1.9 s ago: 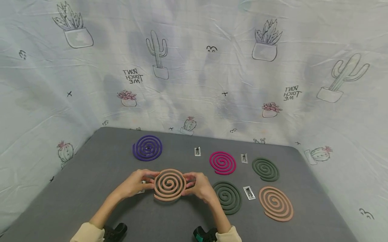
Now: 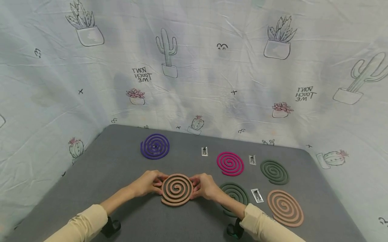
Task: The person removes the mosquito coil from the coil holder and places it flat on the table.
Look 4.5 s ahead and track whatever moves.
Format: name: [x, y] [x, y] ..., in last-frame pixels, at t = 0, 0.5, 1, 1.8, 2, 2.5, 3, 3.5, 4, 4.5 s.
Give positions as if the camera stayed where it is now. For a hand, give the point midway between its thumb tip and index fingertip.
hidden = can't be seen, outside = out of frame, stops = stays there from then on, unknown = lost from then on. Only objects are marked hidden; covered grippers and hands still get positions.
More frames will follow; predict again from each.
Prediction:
left hand: [162, 187] [163, 187] [164, 187] [164, 188] [165, 187] [160, 166] [147, 154] [141, 146] [142, 142] [143, 141]
right hand: [187, 191] [187, 192] [187, 192] [188, 191] [189, 190] [187, 170] [176, 160] [167, 154] [167, 151] [171, 149]

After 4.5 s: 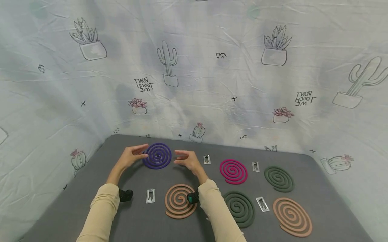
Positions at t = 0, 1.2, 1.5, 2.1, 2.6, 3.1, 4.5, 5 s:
purple mosquito coil: [157, 155] [157, 155] [158, 155] [160, 153] [161, 154] [166, 154] [178, 157] [181, 157]
left hand: [144, 151] [146, 149] [146, 148] [146, 147] [147, 150] [151, 152] [163, 156] [168, 157]
right hand: [172, 159] [167, 157] [166, 158] [166, 156] [169, 156] [173, 156] [187, 157] [191, 157]

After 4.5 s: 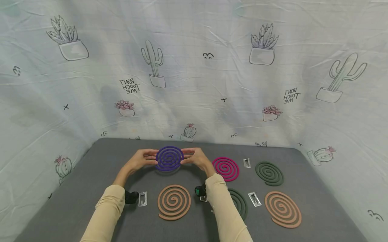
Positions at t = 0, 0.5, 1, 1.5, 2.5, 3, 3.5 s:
purple mosquito coil: [169, 158] [173, 159] [175, 159] [174, 161] [173, 164] stops
left hand: [154, 158] [159, 159] [160, 160] [160, 161] [158, 165] stops
right hand: [179, 158] [183, 158] [184, 159] [183, 161] [183, 166] stops

